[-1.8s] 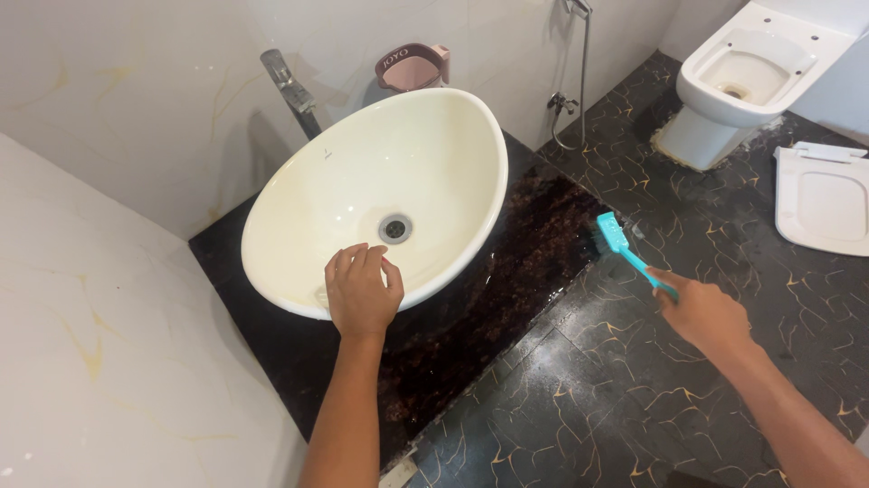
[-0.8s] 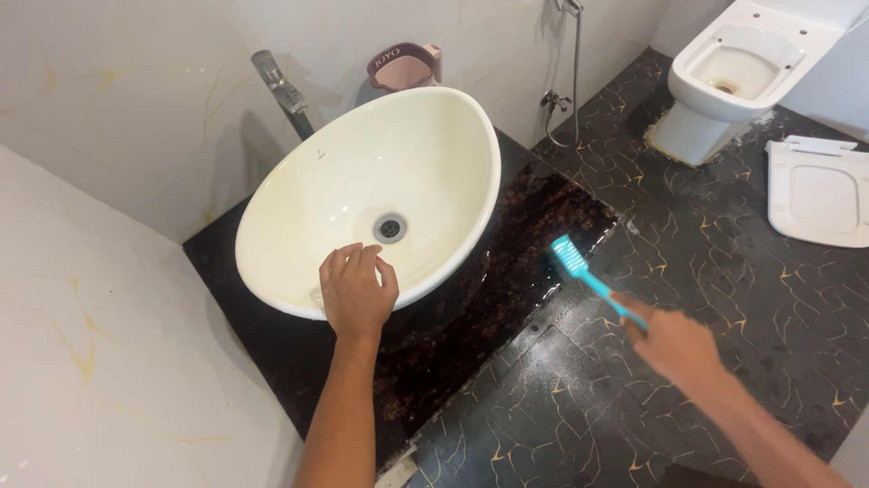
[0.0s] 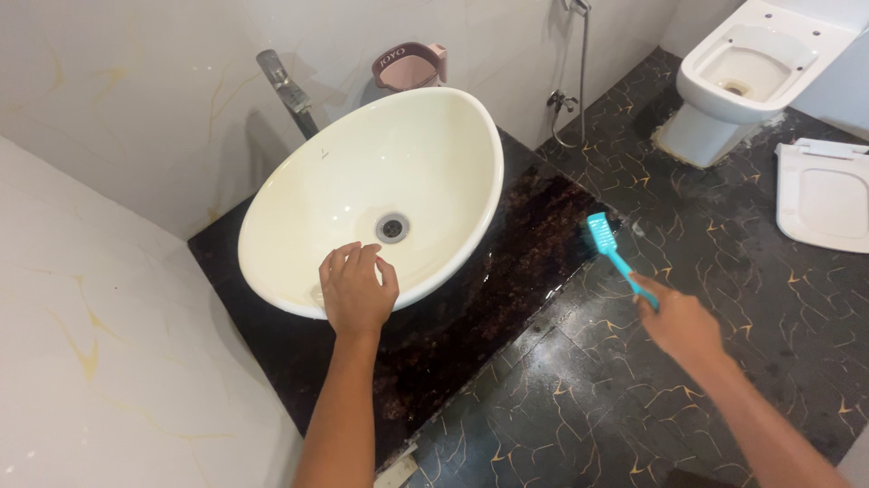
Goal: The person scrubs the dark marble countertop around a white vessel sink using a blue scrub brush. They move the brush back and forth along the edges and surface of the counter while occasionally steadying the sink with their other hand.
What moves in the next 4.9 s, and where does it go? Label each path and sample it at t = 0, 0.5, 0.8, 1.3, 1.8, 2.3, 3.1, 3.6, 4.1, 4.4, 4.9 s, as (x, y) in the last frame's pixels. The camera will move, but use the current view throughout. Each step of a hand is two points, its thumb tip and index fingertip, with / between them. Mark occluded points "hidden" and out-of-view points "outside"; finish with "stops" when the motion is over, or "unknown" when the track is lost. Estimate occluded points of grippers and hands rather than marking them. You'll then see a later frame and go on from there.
turquoise scrub brush: (619, 262) (590, 294) (567, 319) (543, 343) (525, 357) (478, 383) (507, 308) (444, 350) (383, 412) (365, 424) (367, 455)
left hand: (377, 260)/(376, 252) (377, 260)/(377, 253) (378, 260)/(376, 252) (381, 258)/(377, 251) (389, 282)/(387, 261) (360, 314)/(337, 277) (353, 332)/(336, 284) (345, 338)/(337, 281) (340, 343)/(339, 281) stops
right hand: (640, 305)/(635, 275) (608, 341)/(604, 311) (587, 370)/(585, 337) (562, 400)/(561, 363) (542, 416)/(539, 376) (505, 439)/(499, 398) (528, 343)/(519, 313) (479, 385)/(466, 354) (427, 436)/(408, 410) (401, 449)/(378, 424) (408, 482)/(385, 461)

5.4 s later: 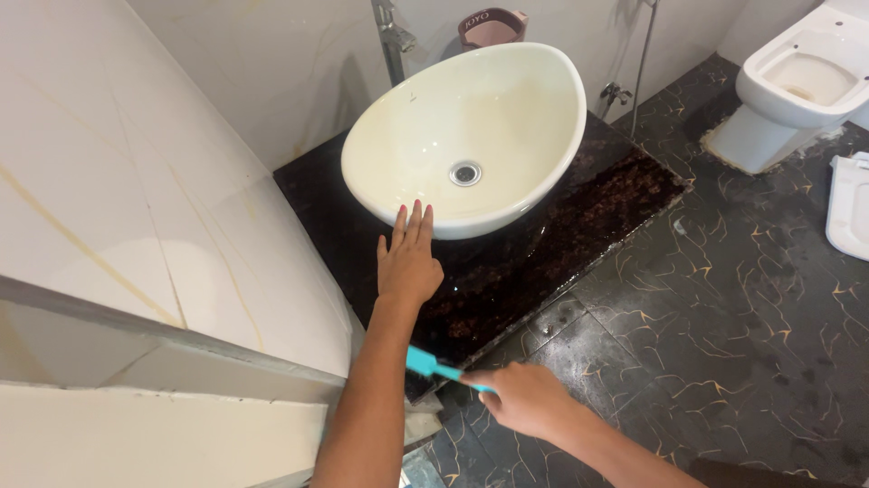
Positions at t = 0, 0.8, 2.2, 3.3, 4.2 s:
turquoise scrub brush: (447, 371) (452, 395) (515, 275) (531, 271) (482, 297)
left hand: (423, 264)/(427, 207) (417, 264)/(427, 207) (422, 262)/(426, 210) (412, 270)/(431, 220) (414, 287)/(436, 229)
right hand: (486, 394)/(464, 377) (494, 426)/(473, 404) (544, 307)/(531, 281) (556, 304)/(546, 278) (506, 330)/(496, 303)

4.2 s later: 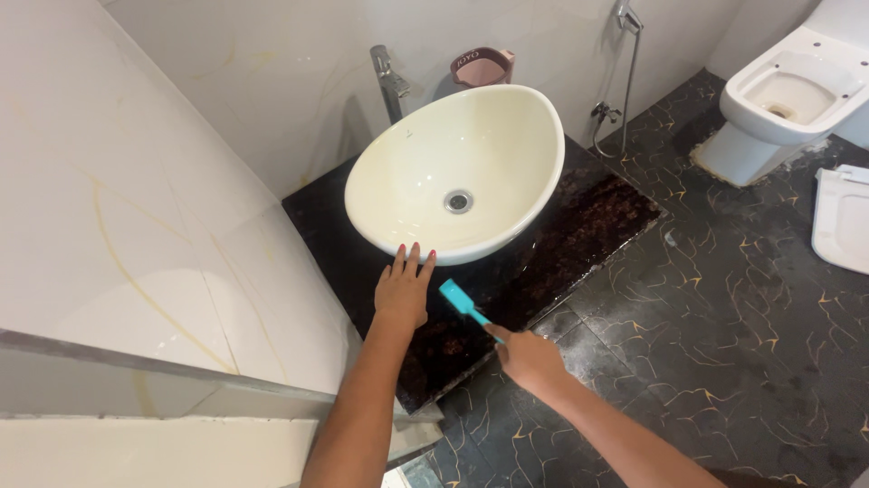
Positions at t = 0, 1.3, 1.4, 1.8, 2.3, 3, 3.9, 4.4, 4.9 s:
turquoise scrub brush: (477, 316) (486, 352) (491, 356) (504, 333) (492, 305) (501, 345) (517, 278) (577, 246) (510, 321)
left hand: (412, 307)/(432, 254) (412, 308)/(433, 252) (411, 309)/(432, 252) (412, 308)/(434, 252) (412, 310)/(433, 251) (415, 308)/(430, 251) (464, 267)/(421, 245) (462, 284)/(428, 245) (456, 285)/(428, 243)
right hand: (499, 346)/(489, 321) (524, 380)/(506, 358) (529, 383)/(510, 362) (533, 366)/(520, 340) (518, 335)/(506, 313) (538, 374)/(520, 350) (552, 294)/(533, 278) (604, 273)/(591, 252) (544, 348)/(527, 329)

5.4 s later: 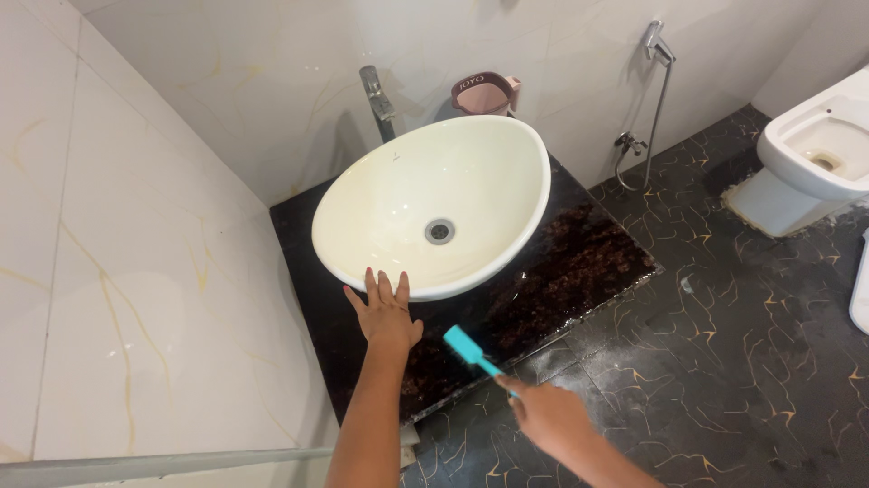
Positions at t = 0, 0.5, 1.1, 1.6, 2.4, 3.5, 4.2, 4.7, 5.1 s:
turquoise scrub brush: (487, 366) (533, 354) (523, 307) (575, 257) (582, 216) (633, 252) (633, 281) (635, 298) (630, 306)
right hand: (516, 403)/(504, 378) (571, 394)/(557, 367) (553, 336)/(540, 314) (594, 284)/(587, 264) (589, 239)/(584, 221) (648, 283)/(644, 260) (660, 316)/(653, 290) (650, 339)/(647, 311) (647, 347)/(643, 318)

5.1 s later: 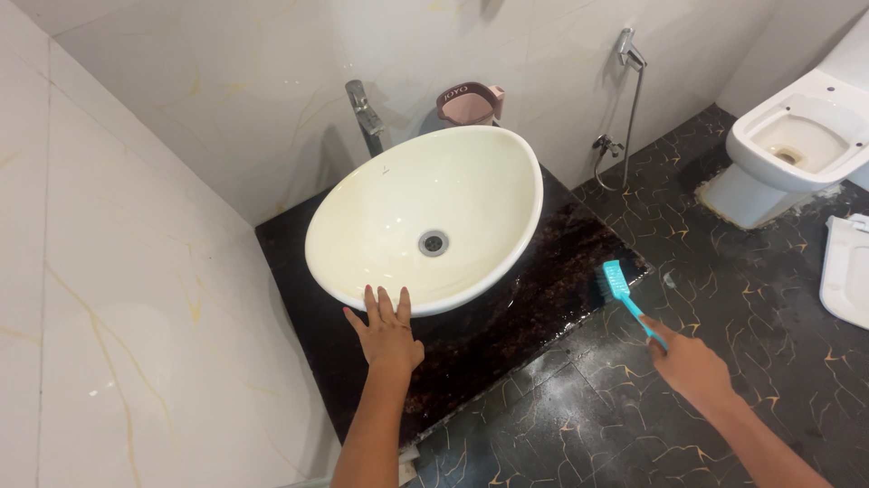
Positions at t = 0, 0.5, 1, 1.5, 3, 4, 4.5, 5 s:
turquoise scrub brush: (631, 306) (575, 311) (530, 319) (495, 341) (417, 374) (404, 434) (419, 375) (420, 344)
left hand: (416, 346)/(401, 289) (415, 343)/(402, 286) (416, 344)/(403, 288) (413, 343)/(403, 288) (361, 354)/(378, 299) stops
right hand: (652, 346)/(645, 317) (602, 351)/(591, 324) (557, 355)/(542, 326) (530, 370)/(515, 344) (447, 397)/(434, 378) (445, 440)/(423, 430) (451, 393)/(435, 371) (447, 368)/(436, 343)

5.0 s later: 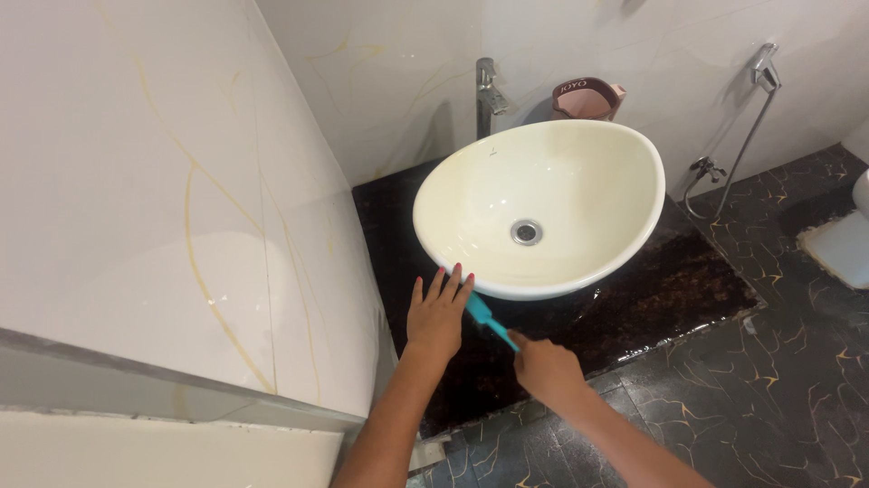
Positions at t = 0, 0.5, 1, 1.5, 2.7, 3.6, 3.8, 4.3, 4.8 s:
turquoise scrub brush: (497, 328) (490, 313) (472, 324) (452, 313) (469, 336) (445, 350) (431, 325) (451, 320) (463, 321)
left hand: (442, 320)/(470, 276) (444, 320)/(471, 275) (447, 317)/(471, 274) (447, 321)/(460, 273) (431, 326)/(420, 285) (458, 379)/(436, 358) (443, 352)/(428, 334) (460, 350)/(442, 327) (473, 358)/(455, 331)
right hand: (521, 356)/(512, 330) (511, 339)/(501, 318) (490, 345)/(481, 324) (477, 339)/(466, 317) (498, 364)/(483, 341) (501, 249)/(502, 250) (497, 253)/(501, 256) stops

